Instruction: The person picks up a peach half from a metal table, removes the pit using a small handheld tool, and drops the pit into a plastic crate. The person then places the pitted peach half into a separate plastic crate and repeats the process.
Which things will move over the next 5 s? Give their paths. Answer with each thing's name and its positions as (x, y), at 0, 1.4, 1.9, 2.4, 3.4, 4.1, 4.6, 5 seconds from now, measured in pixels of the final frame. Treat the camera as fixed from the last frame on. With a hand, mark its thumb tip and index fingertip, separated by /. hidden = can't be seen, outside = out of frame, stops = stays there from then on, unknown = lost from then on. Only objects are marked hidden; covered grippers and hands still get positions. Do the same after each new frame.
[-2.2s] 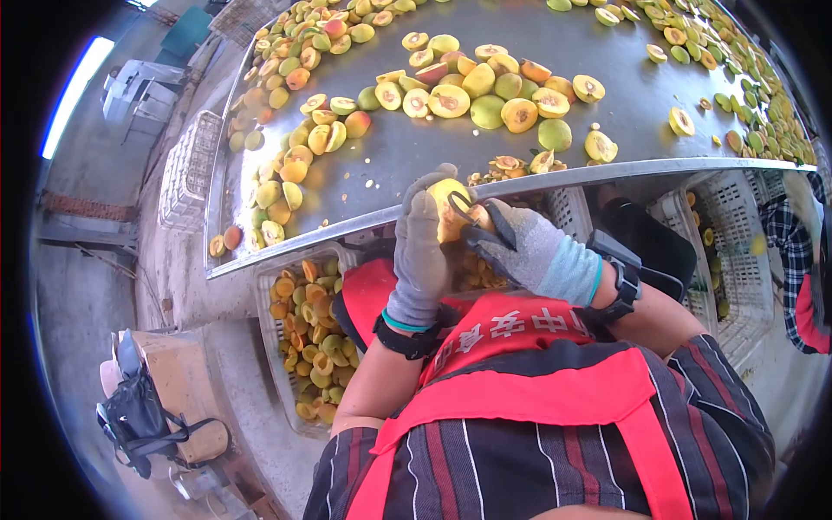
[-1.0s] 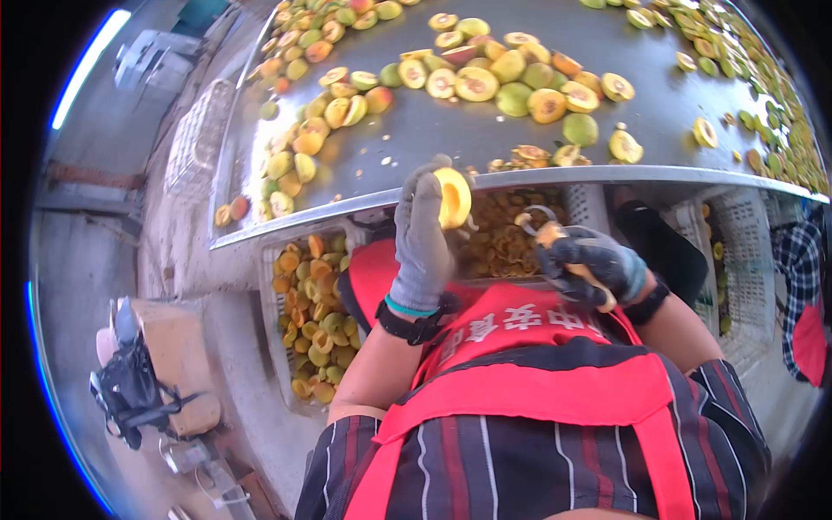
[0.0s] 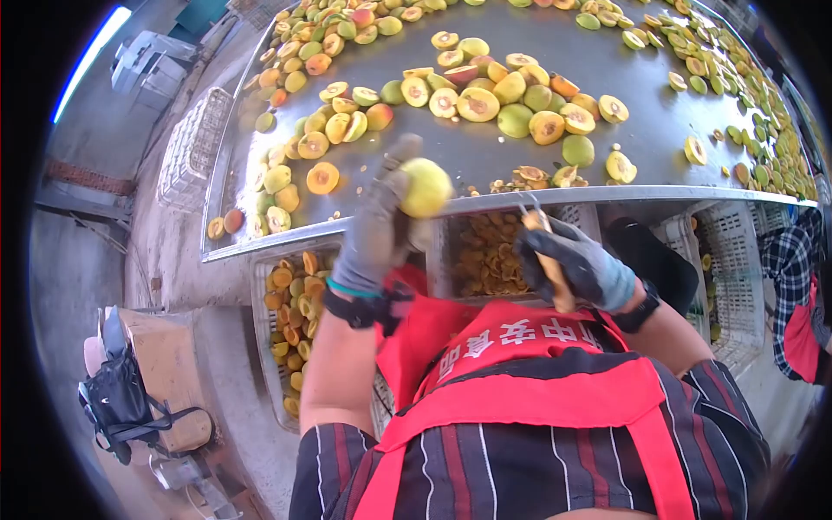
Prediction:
wooden-handled pitting tool: (545, 247) (511, 252) (511, 259) (511, 278) (538, 257) (551, 249) (548, 229) (521, 236)
yellow-green peach half: (424, 187) (483, 226) (493, 221) (494, 242) (328, 289) hidden hidden hidden
orange peach half: (322, 178) (322, 178) (322, 178) (322, 178) (322, 178) (430, 180) (511, 236) (489, 229)
left hand: (403, 174)/(416, 151) (481, 214)/(490, 194) (489, 209)/(499, 195) (503, 231)/(515, 232) (341, 283)/(337, 263) (439, 202)/(438, 172) (500, 222)/(509, 199) (450, 201)/(491, 189)
right hand: (533, 239)/(521, 248) (504, 281)/(504, 252) (496, 282)/(495, 262) (503, 304)/(504, 289) (534, 278)/(540, 288) (546, 230)/(535, 267) (522, 228)/(516, 228) (510, 257)/(521, 220)

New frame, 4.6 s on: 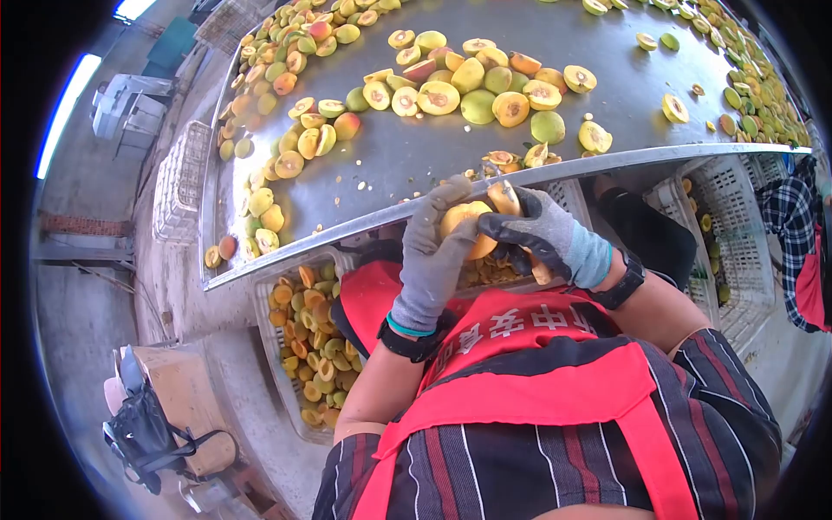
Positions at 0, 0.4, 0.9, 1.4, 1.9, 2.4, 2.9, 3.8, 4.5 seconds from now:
wooden-handled pitting tool: (511, 214) (485, 225) (475, 246) (487, 247) (514, 266) (529, 253) (574, 221) (503, 230) (512, 256)
orange peach half: (468, 229) (444, 225) (456, 234) (475, 221) (440, 208) hidden hidden hidden hidden
orange-yellow peach half: (511, 109) (511, 109) (511, 109) (511, 109) (511, 109) (511, 109) (505, 128) (473, 224) (484, 234)
left hand: (458, 215)/(468, 190) (403, 202)/(448, 183) (438, 204)/(468, 205) (459, 191)/(476, 192) (396, 186)/(439, 171) (410, 190)/(381, 157) (505, 140)/(497, 113) (449, 213)/(470, 191) (497, 222)/(510, 215)
right hand: (481, 218)/(480, 218) (476, 249)/(484, 209) (469, 268)/(469, 238) (469, 266)/(468, 246) (500, 279)/(504, 291) (535, 256)/(547, 270) (576, 235)/(568, 249) (500, 251)/(508, 240) (496, 284)/(508, 295)

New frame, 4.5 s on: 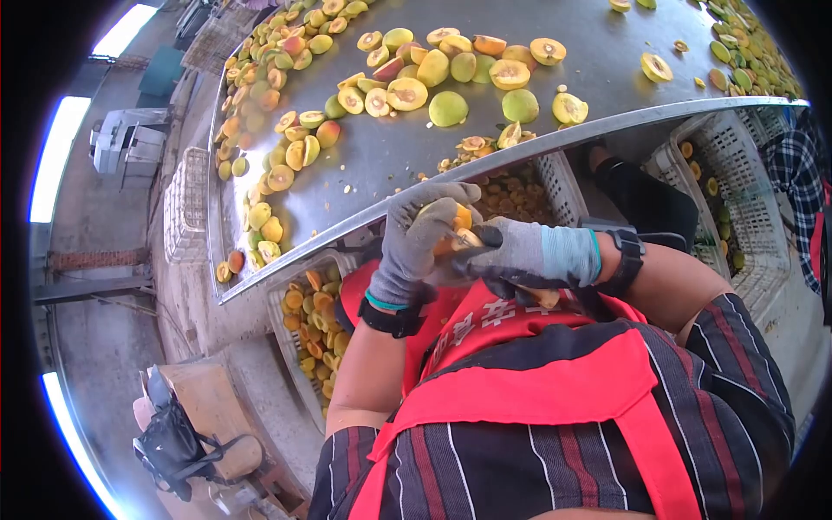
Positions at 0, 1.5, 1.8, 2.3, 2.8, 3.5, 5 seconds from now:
wooden-handled pitting tool: (473, 243) (521, 237) (543, 196) (475, 189) (466, 225) (487, 240) (512, 185)
green peach half: (447, 108) (460, 99) (455, 119) (439, 189) (448, 197) (445, 186) hidden
large yellow peach half: (406, 94) (406, 94) (406, 94) (406, 94) (406, 94) (406, 94) (459, 165)
left hand: (454, 210)/(473, 201) (470, 116)/(453, 84) (456, 127)/(454, 101) (405, 176)/(432, 145) (425, 181)/(437, 164) (406, 161)/(447, 142) (444, 178)/(451, 133)
right hand: (456, 273)/(476, 282) (518, 228)/(536, 256) (531, 205)/(522, 213) (466, 210)/(473, 196) (456, 256)/(454, 233) (473, 251)/(478, 271) (482, 163)/(478, 182)

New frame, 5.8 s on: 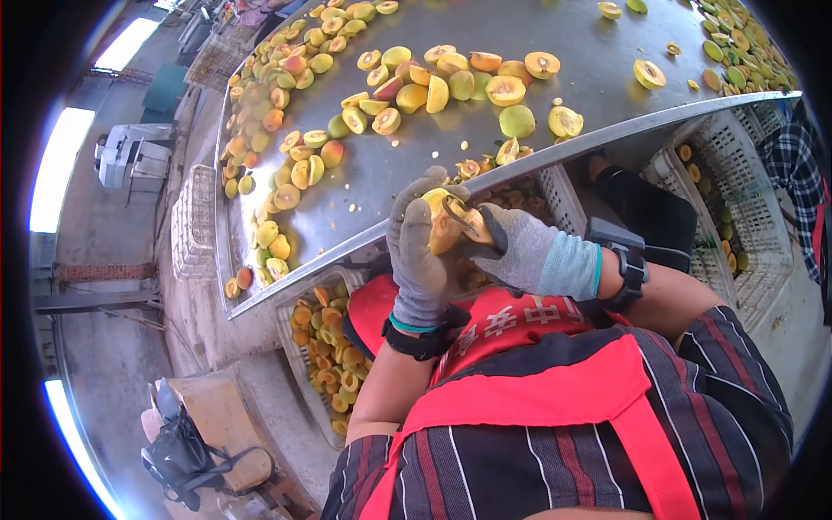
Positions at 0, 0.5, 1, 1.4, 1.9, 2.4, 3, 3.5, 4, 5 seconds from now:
wooden-handled pitting tool: (473, 225) (472, 248) (480, 253) (483, 262) (485, 258) (539, 230) (572, 200) (491, 198) (486, 230) (509, 262)
large yellow peach half: (441, 220) (449, 223) (471, 226) (460, 220) (362, 232) hidden hidden hidden hidden hidden
green peach half: (516, 121) (516, 121) (516, 121) (516, 121) (516, 121) (516, 121) (464, 122) (458, 197) (463, 206) (486, 228)
left hand: (417, 205)/(434, 179) (431, 209)/(440, 187) (466, 206)/(478, 195) (438, 200)/(462, 180) (326, 231)/(356, 204) (397, 195)/(389, 165) (461, 112)/(474, 100) (417, 175)/(459, 160) (443, 182)/(468, 182) (478, 200)/(502, 203)
right hand: (465, 253)/(462, 222) (464, 292)/(453, 265) (479, 281)/(473, 261) (468, 281)/(484, 290) (476, 285)/(482, 288) (537, 261)/(538, 250) (563, 227)/(560, 220) (485, 224)/(487, 204) (481, 265)/(473, 239) (498, 285)/(503, 288)

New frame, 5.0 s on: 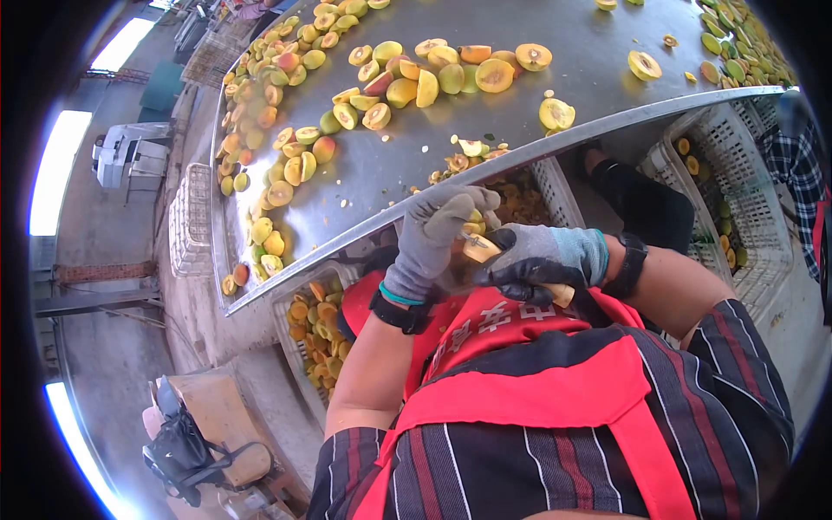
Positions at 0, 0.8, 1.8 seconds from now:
wooden-handled pitting tool: (494, 257) (523, 232) (509, 191)
yellow peach half: (426, 88) (426, 88) (465, 199)
left hand: (461, 196)/(487, 198) (331, 260)/(313, 231) (441, 178)/(458, 154)
right hand: (482, 281)/(489, 284) (523, 259)/(524, 250) (495, 185)/(478, 187)

